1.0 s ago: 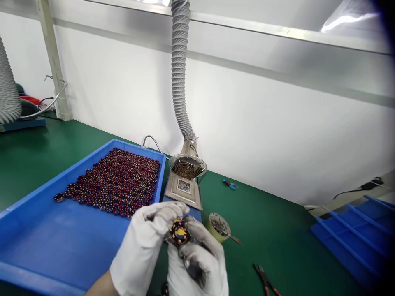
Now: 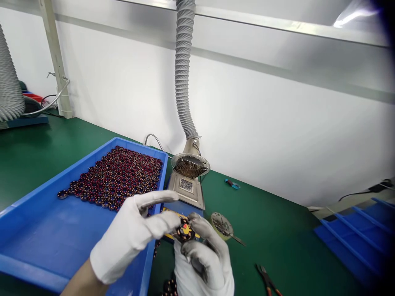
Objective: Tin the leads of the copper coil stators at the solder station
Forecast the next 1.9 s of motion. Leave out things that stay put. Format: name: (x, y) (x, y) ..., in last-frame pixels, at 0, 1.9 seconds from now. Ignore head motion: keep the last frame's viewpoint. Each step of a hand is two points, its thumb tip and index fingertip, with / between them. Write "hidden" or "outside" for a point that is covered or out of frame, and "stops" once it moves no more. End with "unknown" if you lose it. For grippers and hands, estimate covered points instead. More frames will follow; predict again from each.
copper coil stator: (185, 230) (196, 177)
right hand: (181, 237)/(182, 255) (189, 176)/(190, 176)

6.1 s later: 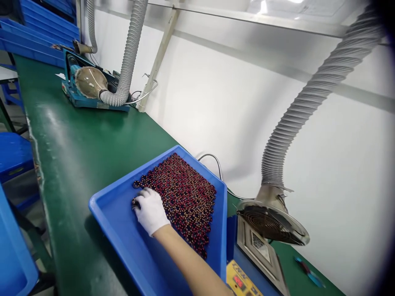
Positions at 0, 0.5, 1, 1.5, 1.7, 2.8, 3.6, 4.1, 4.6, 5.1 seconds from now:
right hand: (135, 207)/(133, 205) (216, 235)/(210, 224) outside outside unknown

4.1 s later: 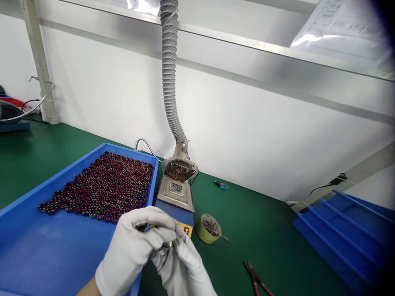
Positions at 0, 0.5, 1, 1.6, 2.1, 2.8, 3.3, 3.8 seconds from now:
copper coil stator: (169, 241) (165, 236) (173, 234) (173, 244) (177, 248) (176, 243) (178, 243) (169, 245)
left hand: (166, 236)/(171, 234) (157, 217)/(162, 222) (151, 211)/(157, 212) (163, 229)/(167, 236) (162, 244)/(168, 245) (179, 231)/(184, 222) (170, 232)/(172, 225) (173, 230)/(173, 216)
right hand: (177, 240)/(168, 224) (171, 225)/(166, 224) (182, 234)/(173, 224) (181, 244)/(172, 225) (188, 249)/(173, 226) (166, 249)/(178, 255) (170, 244)/(179, 259) unknown

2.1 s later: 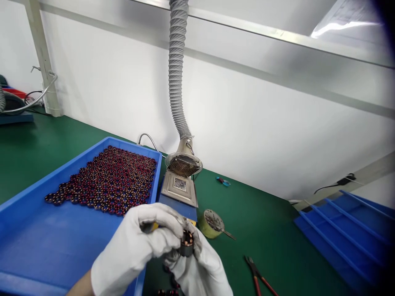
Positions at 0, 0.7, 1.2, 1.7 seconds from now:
copper coil stator: (186, 243) (184, 238) (187, 238) (178, 241)
left hand: (171, 239)/(178, 241) (189, 226)/(193, 217) (179, 227)/(181, 220) (182, 226)/(182, 212)
right hand: (197, 245)/(180, 221) (173, 243)/(187, 250) (178, 238)/(188, 254) unknown

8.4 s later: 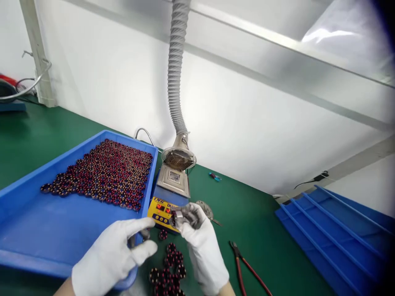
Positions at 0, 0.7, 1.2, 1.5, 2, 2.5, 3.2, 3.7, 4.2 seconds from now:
red copper coil stator: (176, 219) (178, 207) (180, 213) (178, 212) (172, 208) (174, 207) (175, 215) (176, 207) (177, 214)
left hand: (150, 246)/(153, 227) (176, 208)/(181, 200) (176, 210)/(183, 207) (173, 213)/(184, 200) (162, 201)/(169, 193) (165, 200)/(169, 190) (163, 209)/(167, 209) (160, 205)/(165, 209) (163, 192)/(164, 195)
right hand: (173, 219)/(181, 212) (185, 208)/(183, 197) (204, 203)/(199, 200) (178, 205)/(175, 199) (178, 202)/(172, 199) (180, 208)/(174, 199) (182, 214)/(174, 200) (177, 205)/(181, 211) (170, 216)/(179, 235)

